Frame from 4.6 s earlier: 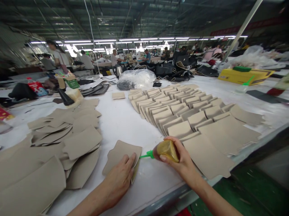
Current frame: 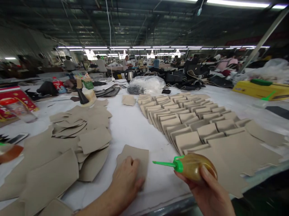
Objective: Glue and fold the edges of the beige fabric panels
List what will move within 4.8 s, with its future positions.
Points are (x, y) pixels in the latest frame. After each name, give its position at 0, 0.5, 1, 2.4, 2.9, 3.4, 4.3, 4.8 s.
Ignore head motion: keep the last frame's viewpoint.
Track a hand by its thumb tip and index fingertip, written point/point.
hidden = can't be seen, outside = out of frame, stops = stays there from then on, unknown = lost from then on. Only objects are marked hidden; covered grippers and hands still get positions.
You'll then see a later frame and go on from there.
amber glue bottle with green nozzle: (194, 167) (201, 169) (202, 167) (172, 154) (173, 153) (170, 166) (170, 172) (172, 169)
beige fabric panel: (133, 164) (131, 162) stops
left hand: (140, 178)/(139, 166) (142, 173)/(142, 162) (143, 167)/(145, 158) (139, 167)/(145, 158) (139, 167)/(144, 157) (139, 168)/(143, 157) stops
right hand: (201, 165)/(195, 155) (204, 169)/(198, 155) (203, 165)/(200, 153) (167, 155)/(173, 144) (169, 154)/(174, 144) (167, 165)/(169, 151) (168, 173)/(170, 156) (169, 174)/(171, 157)

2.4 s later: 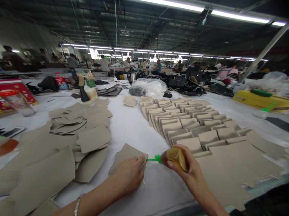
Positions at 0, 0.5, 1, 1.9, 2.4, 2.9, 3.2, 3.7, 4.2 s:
amber glue bottle with green nozzle: (174, 159) (175, 158) (172, 171) (172, 178) (173, 175) (175, 173) (173, 181) (174, 177) (176, 163)
right hand: (169, 160)/(175, 148) (171, 160)/(176, 149) (168, 171)/(171, 155) (170, 179)/(171, 161) (171, 180)/(173, 162) (173, 177)/(176, 160) (172, 185)/(173, 166) (173, 182)/(174, 164) (173, 167)/(178, 154)

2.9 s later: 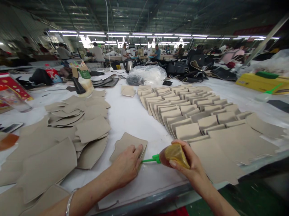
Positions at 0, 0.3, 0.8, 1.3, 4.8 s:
amber glue bottle with green nozzle: (173, 156) (171, 164) (173, 159) (175, 147) hidden
beige fabric panel: (129, 150) (129, 150) (129, 150) (130, 150) (127, 90)
left hand: (140, 158)/(143, 147) (140, 158)/(143, 147) (140, 158)/(143, 147) (139, 156)/(143, 147) (108, 92)/(105, 91)
right hand: (171, 159)/(174, 145) (170, 167)/(171, 150) (171, 164)/(173, 148) (171, 150)/(177, 138) unknown

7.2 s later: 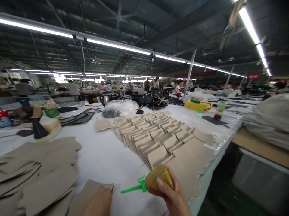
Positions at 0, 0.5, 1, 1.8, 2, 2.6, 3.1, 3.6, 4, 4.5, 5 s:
amber glue bottle with green nozzle: (158, 181) (147, 177) (132, 180) (133, 179) (133, 182) (134, 184) (133, 195) (132, 205) (132, 203) (132, 201) (135, 185)
beige fabric panel: (91, 197) (86, 209) (73, 213) (75, 211) (75, 212) (75, 212) (74, 213) (74, 214) (75, 212) (78, 208) (83, 204)
left hand: (101, 207)/(109, 200) (102, 197)/(114, 193) (101, 202)/(110, 199) (104, 200)/(113, 192) (104, 201)/(113, 193) (104, 200)/(113, 186) (104, 201)/(112, 187) (105, 203)/(112, 187) (105, 201)/(112, 187) (105, 202)/(113, 187) (106, 199)/(114, 187)
right hand: (160, 177)/(160, 168) (144, 179)/(149, 165) (127, 184)/(134, 165) (128, 182)/(134, 166) (128, 183)/(133, 168) (131, 187)/(136, 172) (129, 200)/(133, 181) (129, 208)/(132, 186) (129, 207)/(133, 185) (130, 204)/(133, 183) (132, 188)/(137, 172)

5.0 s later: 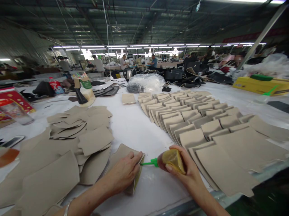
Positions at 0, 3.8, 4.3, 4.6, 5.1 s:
amber glue bottle with green nozzle: (171, 161) hidden hidden hidden (183, 151)
beige fabric panel: (125, 166) (130, 100) stops
beige fabric panel: hidden outside (89, 195) (129, 165) (136, 169)
left hand: (139, 163)/(144, 155) outside outside/(68, 198) (125, 187)/(118, 186) (153, 178)/(147, 160)

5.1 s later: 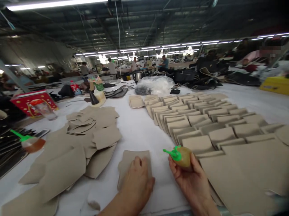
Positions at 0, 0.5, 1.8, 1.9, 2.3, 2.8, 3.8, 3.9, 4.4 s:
amber glue bottle with green nozzle: (183, 157) (181, 158) (171, 158) (173, 162) (174, 165) (173, 168) (174, 175) (174, 179) (173, 182)
beige fabric panel: (134, 169) (130, 165) stops
left hand: (150, 180)/(147, 162) (144, 175)/(146, 164) (139, 166)/(147, 161) (139, 166)/(148, 160) (140, 168)/(148, 159) (140, 168)/(146, 157) (142, 169)/(146, 159) stops
right hand: (188, 153)/(182, 150) (187, 155)/(183, 150) (167, 160)/(172, 147) (168, 162)/(173, 148) (170, 165)/(174, 151) (170, 169)/(174, 155) (171, 182)/(174, 162) (170, 185)/(172, 164) (170, 187)/(171, 165)

